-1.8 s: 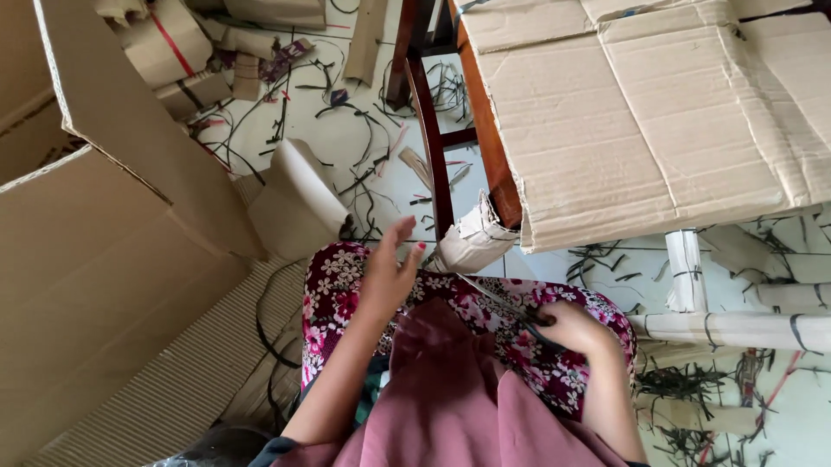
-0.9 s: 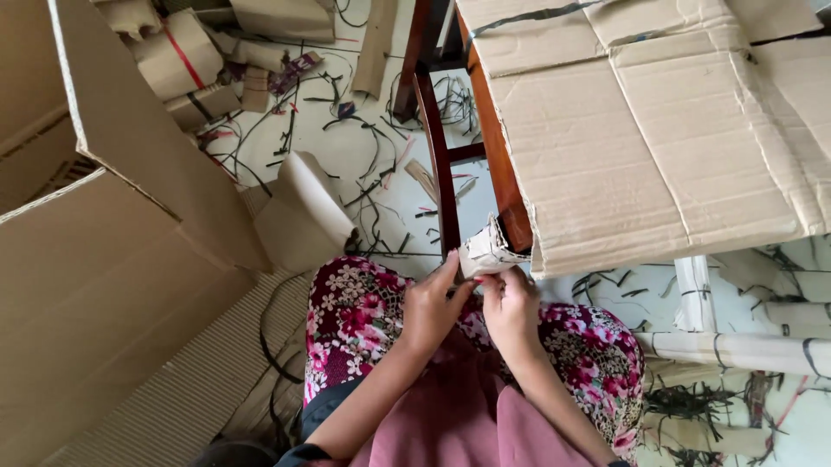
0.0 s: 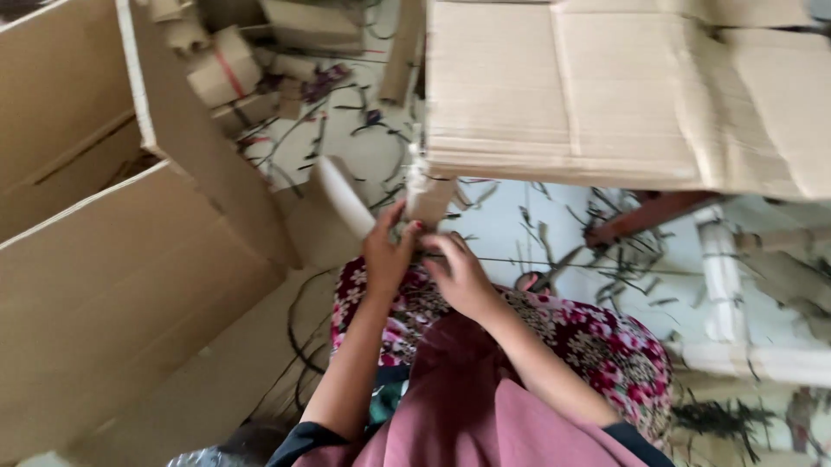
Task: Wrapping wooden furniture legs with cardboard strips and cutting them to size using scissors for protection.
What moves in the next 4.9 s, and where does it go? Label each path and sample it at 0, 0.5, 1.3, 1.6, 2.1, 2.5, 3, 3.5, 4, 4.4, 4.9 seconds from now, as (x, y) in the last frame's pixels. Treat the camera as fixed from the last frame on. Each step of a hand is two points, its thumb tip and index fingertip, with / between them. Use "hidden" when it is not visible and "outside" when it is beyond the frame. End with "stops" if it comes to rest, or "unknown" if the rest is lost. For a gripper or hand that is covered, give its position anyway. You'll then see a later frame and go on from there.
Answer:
cardboard-covered wooden chair: (610, 91) (587, 124) stops
folded corrugated cardboard strip: hidden hidden (683, 360) (683, 360) (683, 360) (683, 360) (683, 360) (739, 343) (771, 376) (587, 286) (564, 301)
left hand: (417, 228)/(405, 201) (425, 272)/(385, 235) (478, 342)/(474, 323) (478, 342)/(462, 334) (478, 336)/(458, 329) (476, 333)/(453, 327) (467, 335)/(440, 324) (479, 326)/(456, 318) (493, 334)/(502, 302) (606, 343)/(614, 289) (499, 286)/(504, 259)
right hand: (426, 261)/(423, 239) (496, 306)/(499, 295) (502, 318)/(500, 311) (543, 321)/(540, 309) (559, 318)/(566, 313) (584, 324)/(582, 322) (650, 374)/(660, 366) (681, 371)/(691, 375) (686, 379)/(742, 390) (537, 325)/(541, 311) (529, 307)/(544, 291)

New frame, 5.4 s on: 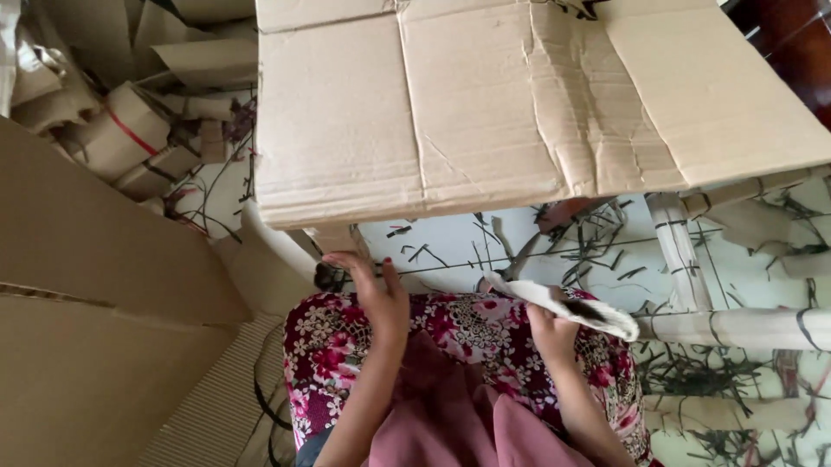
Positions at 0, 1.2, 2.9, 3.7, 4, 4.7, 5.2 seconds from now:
black and pink scissors: (515, 265) (515, 265) (515, 265) (515, 265) (493, 294) (496, 288) (554, 259)
cardboard-covered wooden chair: (500, 104) (417, 36) (367, 67) stops
folded corrugated cardboard strip: (565, 305) (645, 229) (519, 317) (454, 285) (421, 278) (443, 270) (477, 260)
left hand: (388, 256)/(334, 241) (379, 201)/(317, 185) (471, 270)/(472, 256) (407, 238)/(410, 239) (402, 243)/(396, 239) (405, 247)/(405, 245) (431, 250)/(430, 248)
right hand: (538, 277)/(558, 284) (591, 238)/(607, 237) (478, 288)/(485, 284) (494, 290)/(491, 283) (486, 307)/(496, 306) (507, 297)/(510, 277) (490, 293)/(505, 289)

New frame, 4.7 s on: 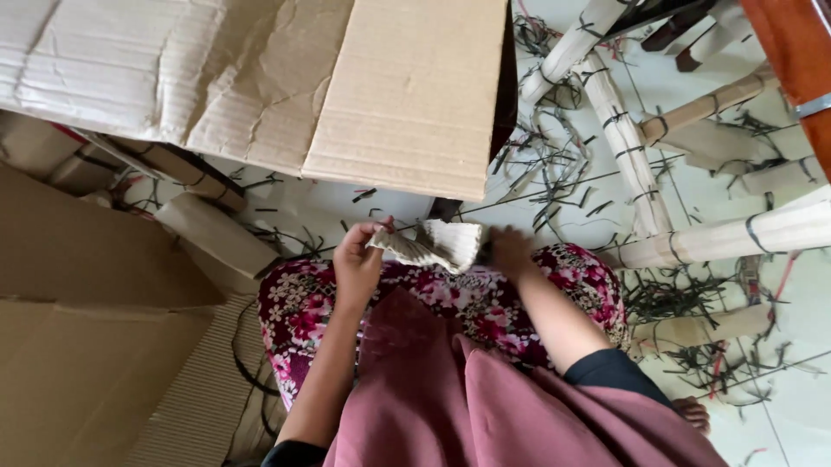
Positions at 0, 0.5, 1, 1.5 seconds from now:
black and pink scissors: (484, 249) (542, 223) stops
folded corrugated cardboard strip: (428, 245) (461, 229) (471, 232) (435, 215)
left hand: (384, 234)/(385, 233) (412, 232)/(412, 231) (431, 219)/(429, 217) (413, 205)/(409, 200)
right hand: (496, 255)/(497, 234) (478, 255)/(493, 248) (443, 259)/(449, 224) (459, 205)/(476, 177)

